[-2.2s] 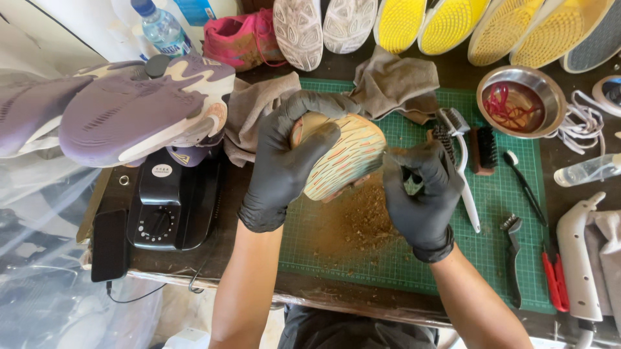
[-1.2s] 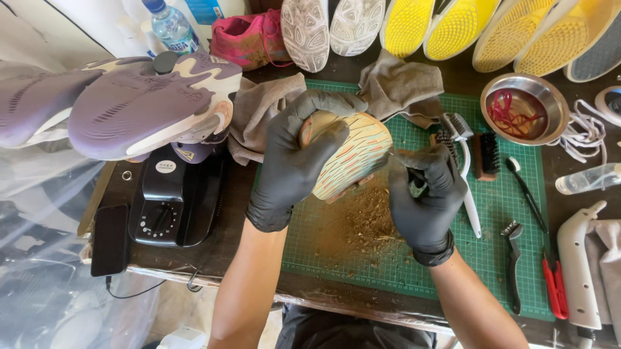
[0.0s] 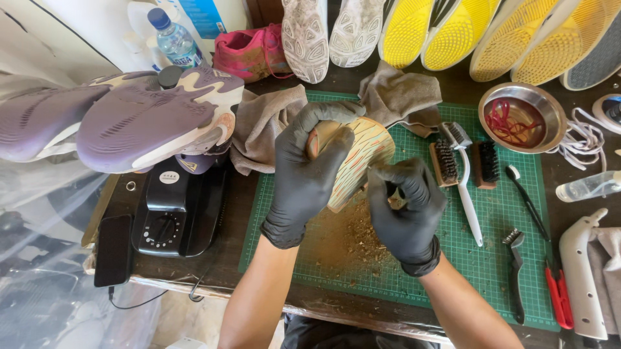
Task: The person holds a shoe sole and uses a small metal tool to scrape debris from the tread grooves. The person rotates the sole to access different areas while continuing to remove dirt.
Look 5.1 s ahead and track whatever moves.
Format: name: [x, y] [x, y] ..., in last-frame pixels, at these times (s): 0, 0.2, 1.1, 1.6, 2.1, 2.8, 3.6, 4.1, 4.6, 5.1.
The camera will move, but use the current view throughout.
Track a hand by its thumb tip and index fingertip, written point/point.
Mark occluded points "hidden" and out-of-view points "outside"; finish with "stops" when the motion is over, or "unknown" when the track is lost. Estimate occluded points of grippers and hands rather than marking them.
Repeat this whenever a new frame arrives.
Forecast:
small metal scraping tool: [375, 170] [376, 168] [384, 164] [393, 155] [394, 152] [393, 152] [384, 158] [389, 156] [392, 156] [388, 160]
left hand: [350, 127]/[352, 109] [345, 130]/[348, 116] [349, 130]/[351, 112] [350, 129]/[349, 114] [338, 132]/[338, 119] [341, 132]/[343, 120] [345, 136]/[347, 122] [350, 134]/[351, 123] [346, 140]/[346, 126] [342, 141]/[343, 127]
right hand: [379, 163]/[376, 170] [377, 165]/[376, 170] [383, 160]/[384, 169] [388, 152]/[391, 160] [389, 147]/[393, 158] [389, 149]/[391, 160] [379, 152]/[385, 164] [385, 152]/[388, 162] [391, 151]/[393, 158] [385, 152]/[388, 166]

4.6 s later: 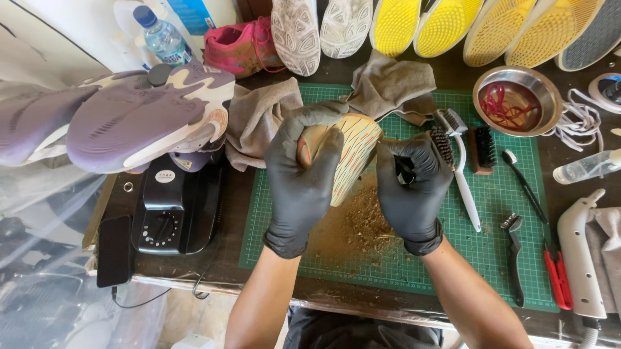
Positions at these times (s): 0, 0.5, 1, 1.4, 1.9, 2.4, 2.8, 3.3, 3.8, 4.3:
small metal scraping tool: [383, 144] [380, 148] [375, 153] [375, 151] [374, 153] [375, 150] [375, 148] [378, 150] [377, 151] [374, 161]
right hand: [382, 140]/[384, 146] [376, 141]/[379, 155] [371, 149]/[374, 161] [371, 147]/[373, 158] [370, 148]/[372, 157] [370, 145]/[373, 158] [373, 143]/[377, 153] [378, 145]/[381, 158] [378, 147]/[381, 157] [374, 157]/[379, 168]

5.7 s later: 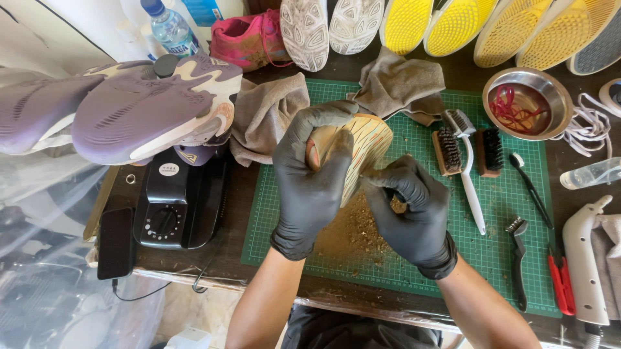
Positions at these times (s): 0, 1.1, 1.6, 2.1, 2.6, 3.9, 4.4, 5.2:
shoe with pale green and orange tread: [359, 152] [359, 155] [344, 146] [348, 131] [348, 124] [342, 127] stops
small metal scraping tool: [367, 178] [368, 176] [385, 158] [374, 142] [362, 136] [357, 146] [365, 136] [364, 144]
left hand: [347, 130]/[348, 116] [345, 131]/[344, 119] [343, 108]/[338, 87] [337, 87]/[340, 75] [338, 84]/[339, 73] [329, 90]/[329, 81] [334, 90]/[336, 82] [332, 94]/[334, 86]
right hand: [365, 174]/[365, 176] [365, 172]/[367, 176] [392, 162]/[387, 162] [376, 152]/[376, 142] [367, 146]/[365, 142] [361, 155]/[358, 148] [368, 146]/[369, 142] [366, 152]/[365, 151]

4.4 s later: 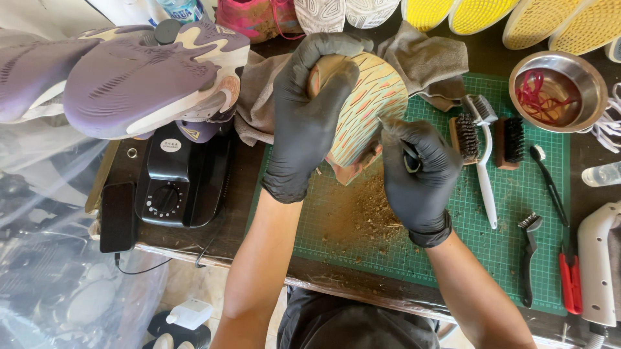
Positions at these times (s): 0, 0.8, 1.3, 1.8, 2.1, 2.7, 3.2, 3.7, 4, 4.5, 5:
small metal scraping tool: [382, 120] [380, 129] [380, 130] [378, 130] [374, 132] [368, 138] [376, 131] [374, 132] [374, 132] [374, 129] [379, 126]
left hand: [353, 65]/[356, 55] [351, 69]/[354, 60] [349, 71]/[351, 60] [344, 71]/[346, 56] [345, 72]/[345, 68] stops
right hand: [385, 132]/[386, 127] [382, 138]/[380, 137] [383, 141]/[382, 139] [381, 140]/[378, 139] [373, 140]/[373, 144] [373, 148]/[371, 143] [380, 141]/[378, 135] [377, 142]/[374, 134] [379, 140]/[376, 135] [379, 140]/[377, 133] [382, 137]/[382, 137]

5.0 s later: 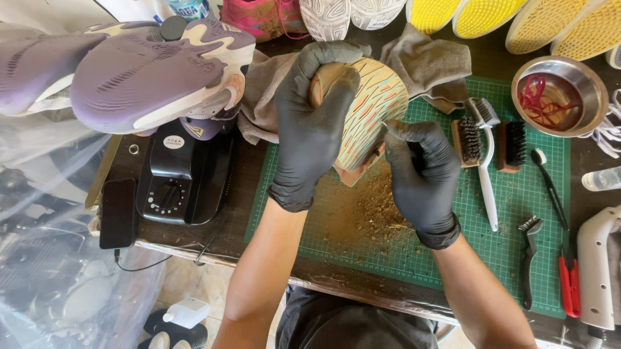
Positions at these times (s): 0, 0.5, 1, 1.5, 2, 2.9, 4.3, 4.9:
small metal scraping tool: [386, 125] [379, 135] [374, 139] [374, 141] [378, 135] [365, 146] [380, 133] [388, 124]
right hand: [389, 136]/[389, 136] [382, 145]/[380, 139] [376, 149]/[373, 148] [376, 150]/[376, 153] [381, 146]/[380, 142] [367, 157]/[364, 151] [383, 142]/[382, 141] [393, 135]/[393, 133]

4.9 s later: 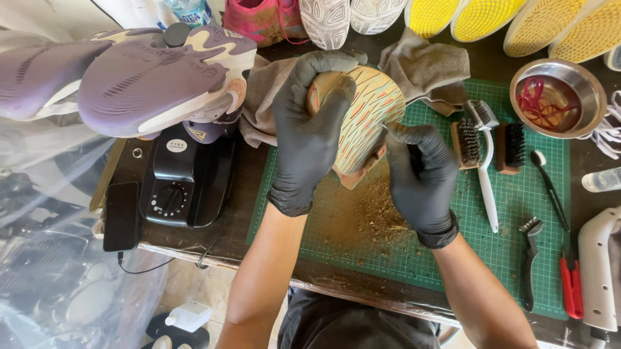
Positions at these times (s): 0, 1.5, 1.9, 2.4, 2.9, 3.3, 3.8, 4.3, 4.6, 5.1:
small metal scraping tool: [386, 127] [368, 147] [368, 146] [369, 144] [377, 139] [378, 142] [376, 140] [383, 139] [376, 141] [371, 149]
right hand: [391, 138]/[391, 135] [370, 155]/[367, 161] [371, 156]/[370, 159] [373, 154]/[369, 150] [380, 149]/[377, 142] [380, 148]/[376, 150] [380, 149]/[376, 150] [387, 149]/[383, 148] [380, 155]/[378, 155] [374, 158]/[371, 156]

